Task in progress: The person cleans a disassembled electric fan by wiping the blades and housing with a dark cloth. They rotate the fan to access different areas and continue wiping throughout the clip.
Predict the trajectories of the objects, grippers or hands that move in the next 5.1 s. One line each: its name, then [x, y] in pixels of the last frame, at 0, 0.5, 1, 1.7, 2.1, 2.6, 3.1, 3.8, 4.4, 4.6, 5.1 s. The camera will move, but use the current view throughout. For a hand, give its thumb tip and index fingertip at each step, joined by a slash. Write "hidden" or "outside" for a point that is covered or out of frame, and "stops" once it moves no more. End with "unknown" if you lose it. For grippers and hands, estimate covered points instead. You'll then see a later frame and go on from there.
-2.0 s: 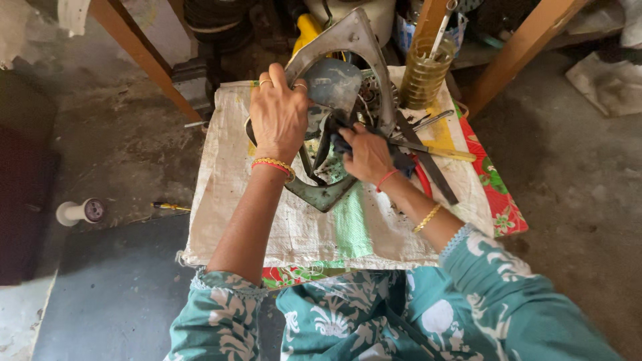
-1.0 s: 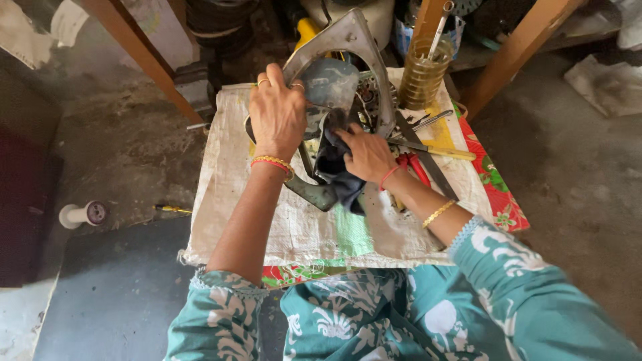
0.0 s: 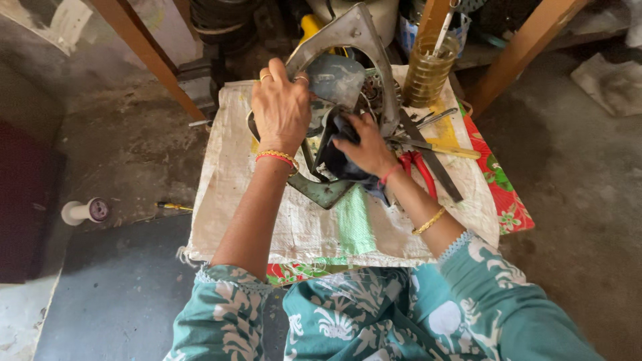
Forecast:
dark cloth: [345, 152] [337, 154] [361, 171] [343, 147] [340, 155] [337, 152] [347, 158] [358, 160] [350, 160] stops
left hand: [306, 92]/[299, 84] [303, 91]/[298, 82] [321, 96]/[297, 80] [315, 93]/[301, 81] [315, 93]/[301, 84] [317, 96]/[301, 85] [318, 110]/[298, 102] [318, 112]/[299, 101] [317, 116]/[299, 103] [313, 112]/[301, 104] [314, 108]/[298, 101]
right hand: [333, 137]/[342, 114] [336, 122]/[342, 122] [363, 132]/[360, 131] [347, 120]/[357, 112] [340, 130]/[343, 115] [347, 123]/[343, 113] [345, 120]/[346, 123] [360, 119]/[361, 114] [339, 120]/[343, 112] [339, 113]/[343, 110] [345, 136]/[335, 127]

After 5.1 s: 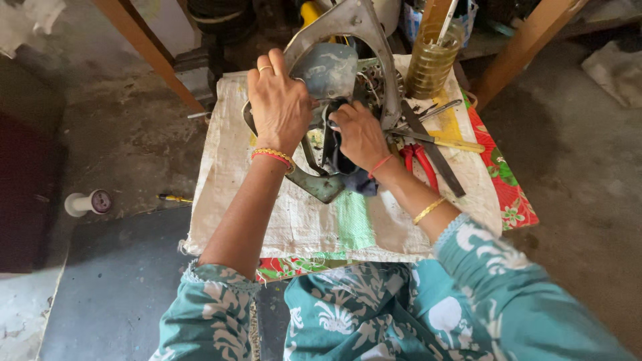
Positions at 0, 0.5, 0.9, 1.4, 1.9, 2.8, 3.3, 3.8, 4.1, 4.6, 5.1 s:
dark cloth: [344, 154] [346, 134] [342, 145] [343, 150] [334, 141] [354, 157] [369, 149] [338, 136] [336, 132] [346, 142] [374, 148]
right hand: [342, 127]/[332, 118] [352, 129]/[339, 119] [334, 115]/[335, 106] [338, 124]/[338, 116] [335, 104]/[339, 100] [336, 125]/[336, 120] [358, 113]/[357, 107] [342, 125]/[339, 108] [338, 127]/[342, 110] [341, 124]/[347, 118] [398, 121]/[409, 117]

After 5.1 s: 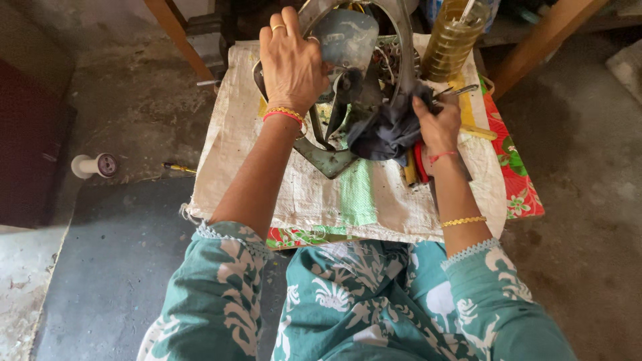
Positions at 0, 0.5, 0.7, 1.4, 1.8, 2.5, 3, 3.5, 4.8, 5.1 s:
dark cloth: [388, 127] [389, 125] [390, 125] [348, 102] [355, 95] [363, 104] [366, 94] [371, 109] [351, 103] [362, 101]
right hand: [416, 100]/[427, 97] [407, 134]/[416, 134] [414, 130]/[419, 128] [343, 94]/[347, 85] [343, 111]/[344, 96] [344, 81]/[349, 73] [346, 98]/[343, 94] [375, 91]/[378, 86] [352, 95]/[358, 66] [346, 131]/[352, 91]

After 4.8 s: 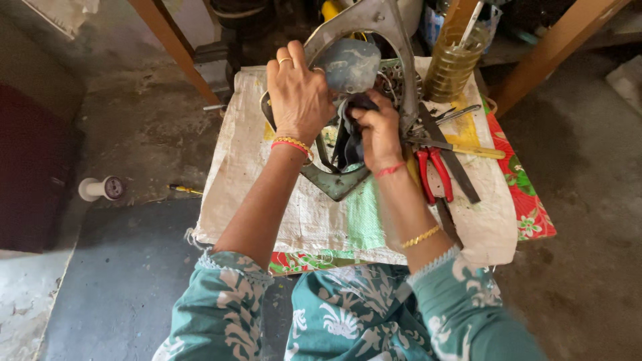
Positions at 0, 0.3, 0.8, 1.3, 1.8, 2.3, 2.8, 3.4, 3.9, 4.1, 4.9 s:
dark cloth: [353, 127] [364, 125] [384, 126] [361, 123] [363, 127] [360, 126] [367, 136] [366, 137] [364, 128] [356, 132] [359, 130]
yellow-handled knife: [457, 147] [457, 147] [457, 147] [457, 147] [457, 147] [457, 147] [452, 146] [403, 147] [369, 142] [374, 150] [394, 142]
right hand: [354, 119]/[359, 91] [349, 153]/[354, 115] [395, 119]/[394, 106] [366, 132]/[364, 105] [353, 139]/[348, 117] [352, 140]/[348, 120] [441, 148]/[446, 137] [413, 159]/[405, 146] [366, 160]/[366, 145] [370, 150]/[367, 134] [375, 146]/[371, 139]

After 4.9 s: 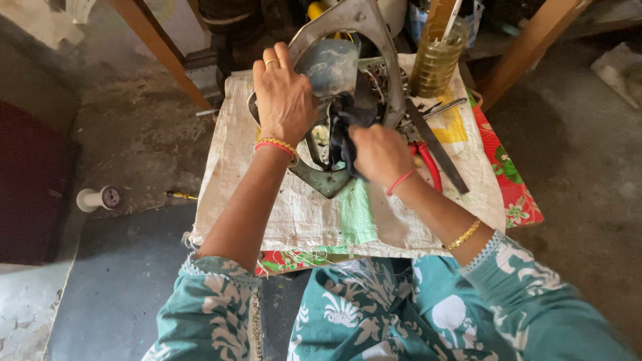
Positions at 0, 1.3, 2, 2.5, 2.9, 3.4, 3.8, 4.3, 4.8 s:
yellow-handled knife: [379, 140] [381, 142] [370, 141] [390, 134] [384, 124] [386, 122] [383, 130] [386, 138] [386, 120]
right hand: [362, 146]/[358, 139] [364, 148]/[357, 140] [366, 142]/[362, 138] [388, 135]/[382, 125] [382, 126]/[371, 118] [379, 126]/[374, 119] [373, 132]/[371, 126] [376, 142]/[369, 123] [376, 125]/[370, 121]

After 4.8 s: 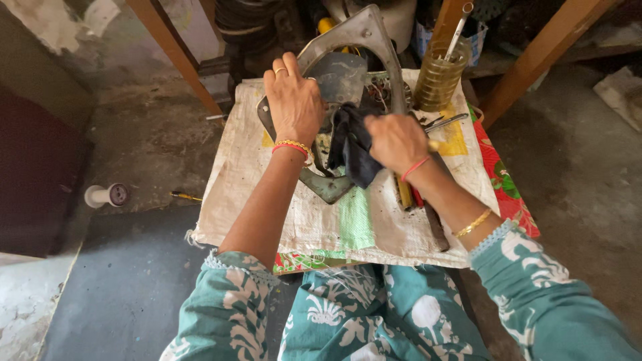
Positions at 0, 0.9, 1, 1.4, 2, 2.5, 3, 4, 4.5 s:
dark cloth: [354, 142] [351, 151] [348, 151] [352, 149] [348, 140] [375, 150] [375, 158] [371, 128] [387, 154]
yellow-handled knife: [391, 130] [374, 150] [372, 146] [373, 143] [373, 158] [434, 149] [440, 189] stops
left hand: [312, 99]/[303, 94] [316, 102]/[303, 94] [316, 102]/[303, 95] [314, 103]/[304, 98] [313, 107]/[302, 98] [305, 105]/[299, 95] [309, 132]/[298, 97] [324, 134]/[300, 90] [319, 105]/[297, 89]
right hand: [381, 134]/[376, 131] [363, 146]/[363, 140] [360, 143]/[361, 137] [369, 137]/[369, 131] [364, 158]/[359, 142] [423, 146]/[420, 137] [386, 139]/[405, 129] [381, 98]/[384, 94] [364, 141]/[363, 124]

